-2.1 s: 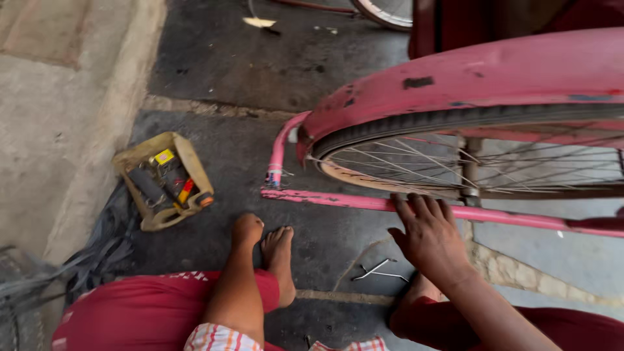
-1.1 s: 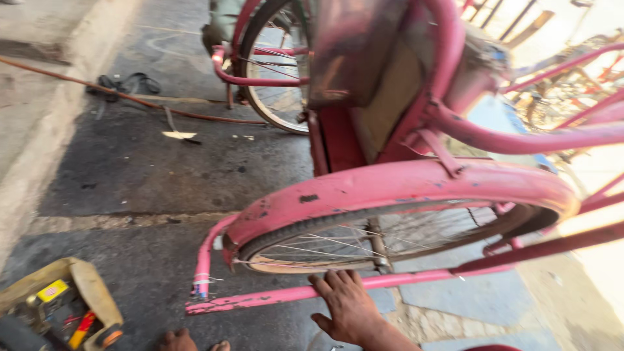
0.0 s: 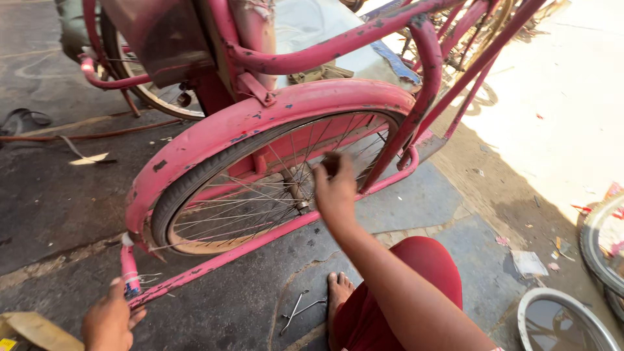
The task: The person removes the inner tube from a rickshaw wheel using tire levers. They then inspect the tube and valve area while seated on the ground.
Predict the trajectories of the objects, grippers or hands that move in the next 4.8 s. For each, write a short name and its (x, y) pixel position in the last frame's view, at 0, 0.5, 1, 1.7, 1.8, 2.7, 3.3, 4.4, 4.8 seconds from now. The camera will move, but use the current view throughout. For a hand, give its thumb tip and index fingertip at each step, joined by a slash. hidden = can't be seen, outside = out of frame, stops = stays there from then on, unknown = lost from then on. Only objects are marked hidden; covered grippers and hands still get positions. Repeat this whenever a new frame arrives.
spoked rickshaw wheel with black tire: (291, 185) (291, 185) (294, 182) (292, 176) stops
metal tire lever: (293, 312) (293, 312) (293, 312) (293, 312) (293, 312) (293, 312) (293, 312) (258, 304) (238, 307)
metal tire lever: (308, 307) (308, 307) (308, 307) (308, 307) (308, 307) (308, 307) (308, 307) (264, 312) (242, 291)
right hand: (318, 166)/(326, 155) (297, 193)/(296, 180) (206, 204)/(202, 192) (235, 192)/(239, 166) (229, 185)/(227, 155) (259, 128)/(279, 114) (275, 172)/(283, 165) (257, 310)/(259, 311) (241, 301)/(239, 299)

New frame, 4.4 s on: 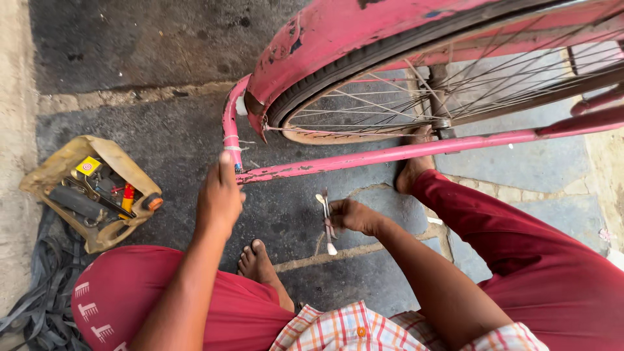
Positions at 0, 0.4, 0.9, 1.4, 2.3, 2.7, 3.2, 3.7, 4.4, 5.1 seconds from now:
metal tire lever: (327, 220) (317, 229) (332, 216) (329, 231) (319, 204) (315, 175) (305, 110) (316, 73) (348, 97) (353, 98)
metal tire lever: (330, 228) (325, 219) (357, 214) (363, 209) (445, 145) (464, 110) (506, 36) (513, 38) (504, 38) (494, 38)
left hand: (228, 159)/(233, 175) (322, 236)/(316, 230) (335, 235)/(330, 218) (334, 225)/(341, 210) (319, 211)/(311, 197) (304, 181)/(300, 181) (305, 117)/(304, 122) (319, 81)/(311, 93) (348, 98)/(361, 107) (361, 102)/(363, 103)
right hand: (321, 223)/(323, 223) (320, 222)/(317, 218) (350, 216)/(338, 202) (354, 202)/(345, 196) (401, 122)/(393, 107) (409, 53)/(437, 17) (379, 27)/(389, 34) (373, 24)/(379, 45) (379, 30)/(391, 40) (378, 35)/(393, 38)

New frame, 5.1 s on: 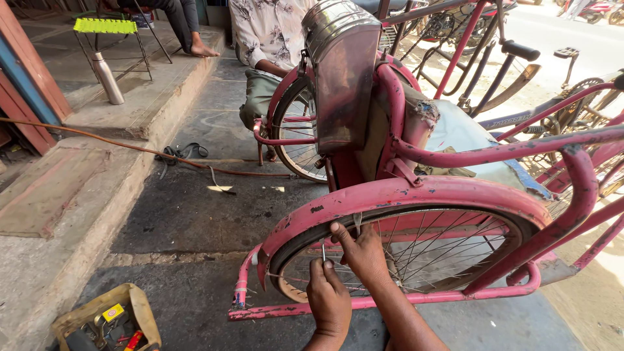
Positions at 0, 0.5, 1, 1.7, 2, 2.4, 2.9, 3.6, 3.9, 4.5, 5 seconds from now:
metal tire lever: (324, 259) (329, 273) (332, 276) (322, 281) (324, 281) (327, 280) (330, 256) (335, 255) (337, 259) (330, 264) (330, 265)
metal tire lever: (358, 227) (380, 245) (407, 246) (386, 238) (377, 234) (364, 229) (368, 239) (381, 249) (384, 245) (384, 258) hidden
left hand: (330, 263)/(333, 265) (343, 267)/(335, 236) (347, 259)/(351, 230) (335, 271)/(347, 229) (336, 271)/(347, 229) (341, 269)/(348, 229) (340, 239)/(346, 244) (353, 236)/(358, 242) (355, 235)/(361, 242) (345, 238)/(349, 249) (345, 237)/(353, 242)
right hand: (333, 226)/(346, 228) (371, 255)/(378, 237) (423, 256)/(412, 243) (369, 207)/(369, 204) (378, 233)/(383, 238) (378, 248)/(381, 244) (383, 270)/(379, 234) (383, 260)/(384, 253) (398, 261)/(399, 251) (396, 272)/(393, 253) (419, 212)/(414, 212)

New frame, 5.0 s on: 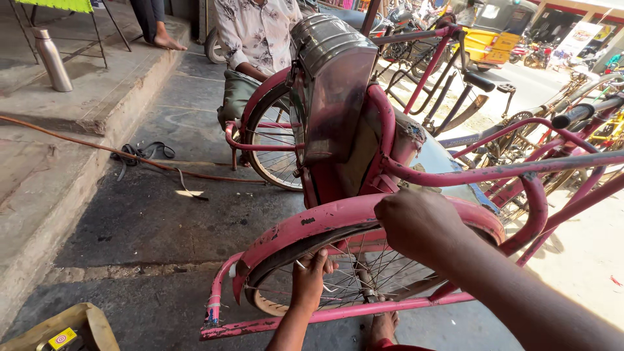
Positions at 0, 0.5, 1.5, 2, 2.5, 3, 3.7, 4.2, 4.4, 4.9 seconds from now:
metal tire lever: (311, 274) (312, 279) (315, 275) (315, 274) (313, 272) (308, 275) (277, 285) (282, 287) (287, 287) (282, 282)
metal tire lever: hidden hidden hidden (379, 249) (368, 254) (378, 251) hidden hidden hidden (361, 249)
left hand: (326, 247)/(333, 252) (326, 250)/(331, 255) (332, 252)/(329, 256) (329, 246)/(332, 256) (325, 247)/(327, 256) (316, 247)/(320, 258) (283, 253)/(289, 257) (292, 270)/(286, 258) (296, 274)/(295, 254) (295, 260)/(294, 250)
right hand: (400, 226)/(395, 225) (376, 219)/(372, 213) (381, 243)/(382, 242) (393, 266)/(386, 245) (367, 257)/(371, 266) (385, 263)/(387, 258) (392, 232)/(391, 234) (356, 221)/(357, 218) (370, 229)/(373, 230) (380, 273)/(370, 251)

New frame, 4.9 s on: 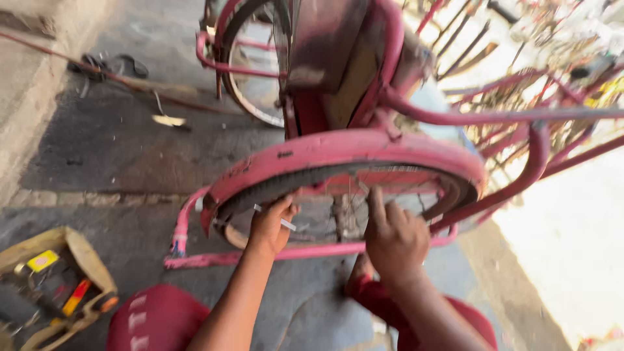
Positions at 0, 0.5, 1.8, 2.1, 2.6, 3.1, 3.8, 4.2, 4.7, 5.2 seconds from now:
spoked rickshaw wheel with black tire: (343, 211) (343, 211) (343, 211) (343, 211) (343, 211) (343, 211) (365, 209) stops
metal tire lever: (276, 217) (277, 219) (282, 219) (283, 219) (285, 221) (292, 216) (296, 226) (273, 264) (259, 217) (271, 217)
metal tire lever: (366, 190) (367, 183) (419, 172) (413, 184) (401, 188) (357, 236) (338, 227) (346, 215) (359, 202) (365, 191)
left hand: (290, 197)/(289, 188) (285, 195)/(286, 190) (289, 198)/(290, 188) (289, 197)/(292, 189) (295, 199)/(300, 194) (298, 217)/(291, 219) (299, 229)/(301, 238) (274, 264)/(268, 263) (254, 219)/(251, 221) (274, 224)/(272, 231)
right hand: (382, 214)/(376, 192) (374, 202)/(365, 192) (427, 171)/(429, 171) (420, 203)/(423, 190) (394, 196)/(394, 196) (349, 239)/(348, 243) (336, 219)/(331, 194) (335, 199)/(333, 189) (342, 194)/(345, 200) (346, 190)/(345, 193)

